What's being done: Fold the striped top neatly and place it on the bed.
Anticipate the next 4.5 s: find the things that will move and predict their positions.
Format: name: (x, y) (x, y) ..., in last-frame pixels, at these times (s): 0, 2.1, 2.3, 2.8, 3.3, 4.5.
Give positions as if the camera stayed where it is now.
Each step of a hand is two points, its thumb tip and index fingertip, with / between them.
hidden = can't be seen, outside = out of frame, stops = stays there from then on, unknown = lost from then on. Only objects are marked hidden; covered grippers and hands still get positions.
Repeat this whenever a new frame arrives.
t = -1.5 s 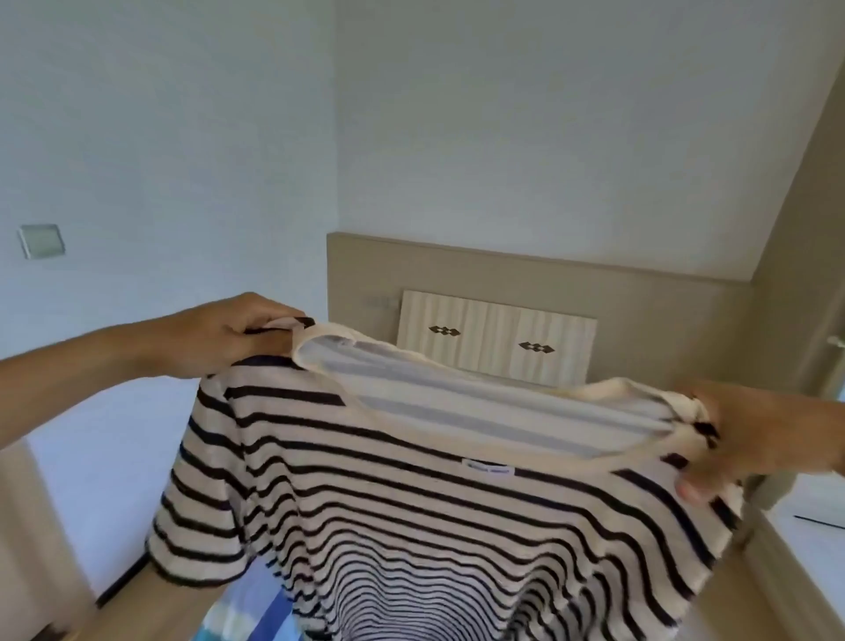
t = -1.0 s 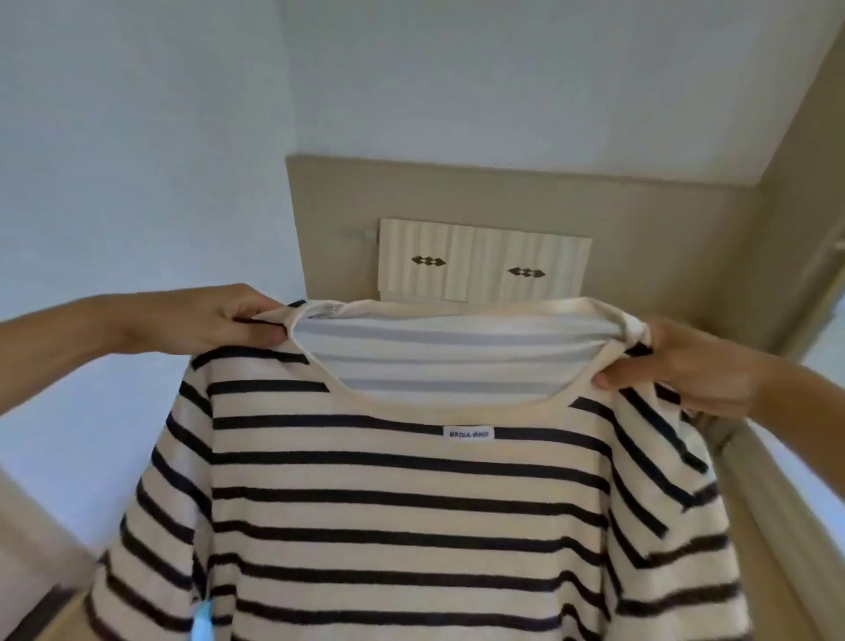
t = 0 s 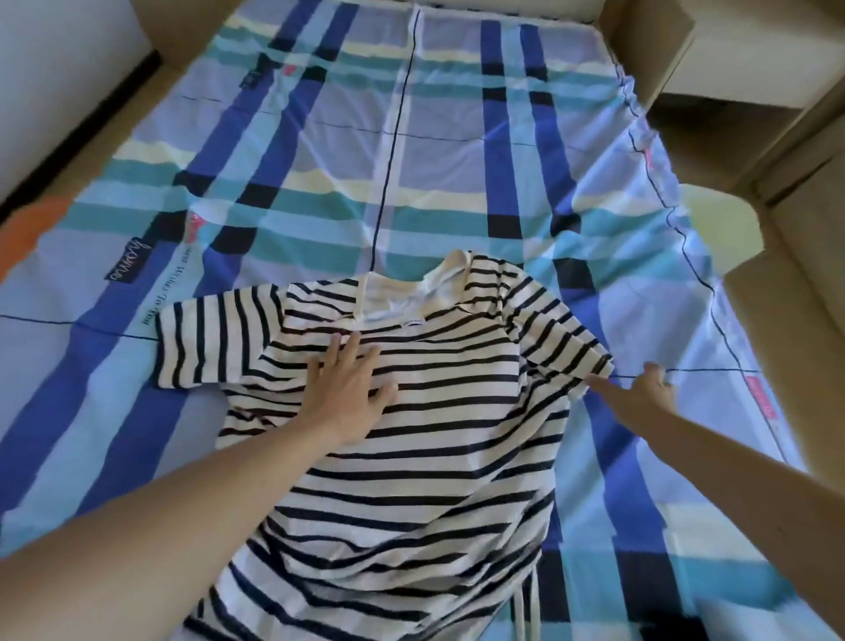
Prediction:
black and cream striped top: (389, 456) (376, 599) (375, 592) (369, 534) (365, 549) (363, 566)
left hand: (394, 378)/(378, 343) outside (260, 553)/(227, 539) (229, 387)/(220, 378) (248, 382)/(233, 359) (141, 433)/(60, 436)
right hand: (591, 380)/(645, 371) outside (596, 572)/(629, 555) (557, 387)/(574, 379) (650, 404)/(657, 406) (435, 473)/(438, 410)

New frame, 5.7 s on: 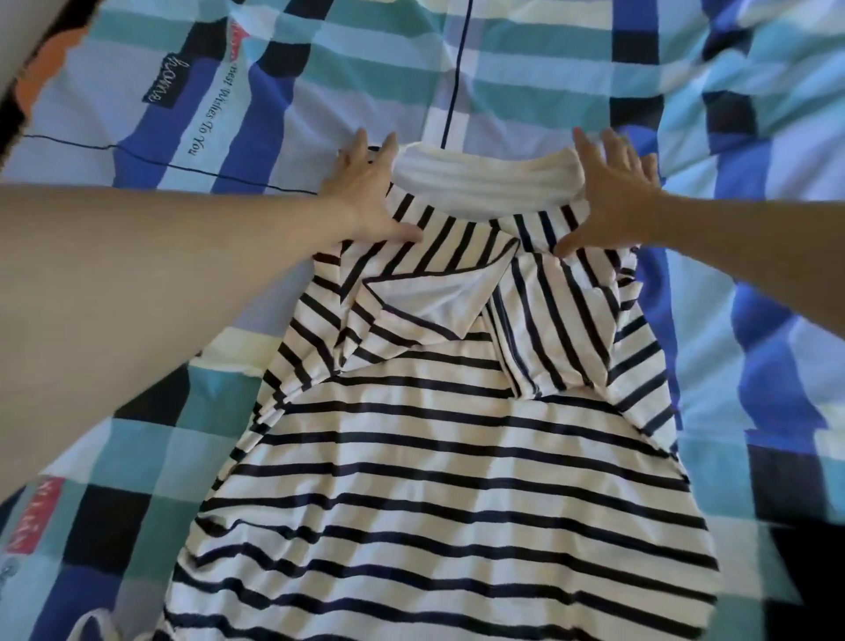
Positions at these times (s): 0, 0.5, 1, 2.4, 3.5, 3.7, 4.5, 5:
black and cream striped top: (462, 423) (463, 451) (465, 503) (475, 619) outside (328, 615) (372, 627) hidden

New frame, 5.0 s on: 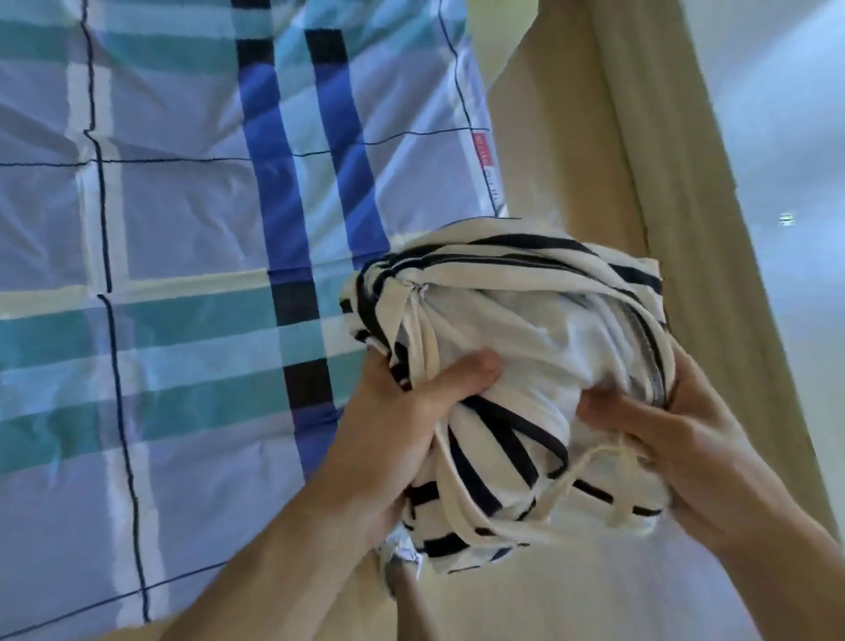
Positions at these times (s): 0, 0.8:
black and cream striped top: (512, 390) (504, 411)
left hand: (512, 381)/(476, 326) (515, 422)/(483, 358)
right hand: (566, 428)/(579, 339) (518, 420)/(540, 368)

